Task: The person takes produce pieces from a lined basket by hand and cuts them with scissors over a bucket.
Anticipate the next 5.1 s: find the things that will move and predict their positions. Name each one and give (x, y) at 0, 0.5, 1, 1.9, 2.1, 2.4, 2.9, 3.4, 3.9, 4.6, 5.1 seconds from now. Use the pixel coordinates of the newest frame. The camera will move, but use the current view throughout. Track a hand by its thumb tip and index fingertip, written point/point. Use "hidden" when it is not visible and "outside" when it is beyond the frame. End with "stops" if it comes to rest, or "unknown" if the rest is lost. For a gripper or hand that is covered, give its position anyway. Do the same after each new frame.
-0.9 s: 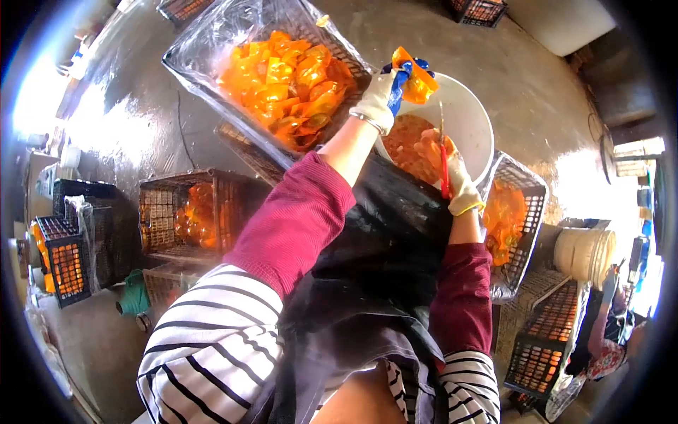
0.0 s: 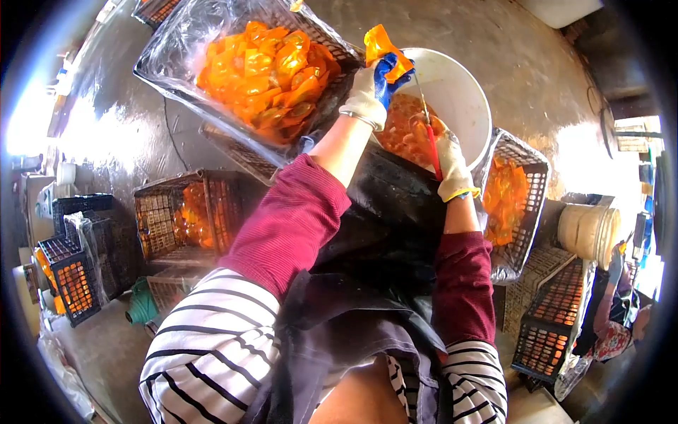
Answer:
red-handled scissors: (428, 120) (425, 121) (428, 119) (432, 117) (431, 118) (429, 120) (436, 115) (447, 120) (492, 149) (429, 137) (422, 123)
orange produce piece: (386, 52) (409, 58) (420, 65) (428, 68) (427, 67) (422, 69) (427, 68) (441, 71) hidden hidden hidden
orange produce piece: hidden hidden hidden hidden hidden hidden hidden hidden hidden (318, 45) (408, 69)
left hand: (390, 57)/(393, 55) (407, 64)/(413, 59) (404, 60)/(410, 55) (408, 84)/(404, 81) (411, 72)/(413, 68) (406, 77)/(404, 69) (419, 86)/(416, 79) (400, 68)/(404, 62) (312, 98)/(302, 94) (293, 32)/(318, 29) (394, 53)/(401, 64)
right hand: (421, 125)/(417, 117) (413, 123)/(410, 115) (415, 119)/(415, 115) (422, 119)/(422, 114) (419, 120)/(420, 118) (416, 123)/(416, 120) (427, 123)/(428, 116) (440, 123)/(436, 118) (519, 139)/(493, 114) (420, 114)/(408, 109) (411, 125)/(411, 117)

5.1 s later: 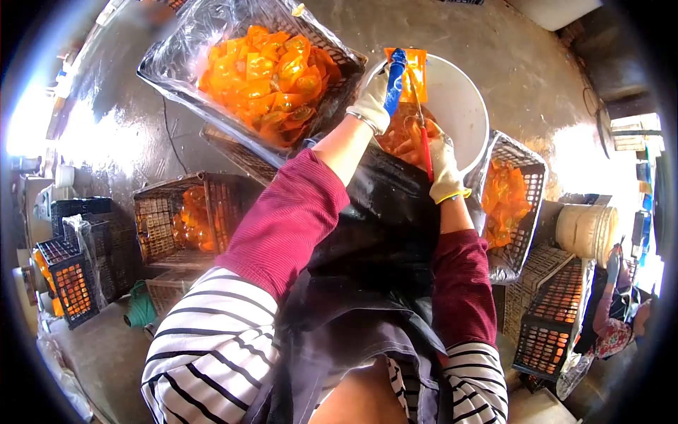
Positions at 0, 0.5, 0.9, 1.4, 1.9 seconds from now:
red-handled scissors: (422, 125) (430, 126) (427, 124) (427, 124) (437, 121)
orange produce piece: (408, 73) (421, 75) (417, 83) (423, 87) (427, 85)
left hand: (394, 57)/(400, 68) (412, 85)/(419, 83) (411, 94)/(417, 91) (412, 94)/(411, 88) (419, 84)/(429, 75)
right hand: (411, 127)/(410, 120) (426, 126)/(426, 118) (421, 125)/(423, 118) (419, 126)/(419, 122) (435, 129)/(436, 122)

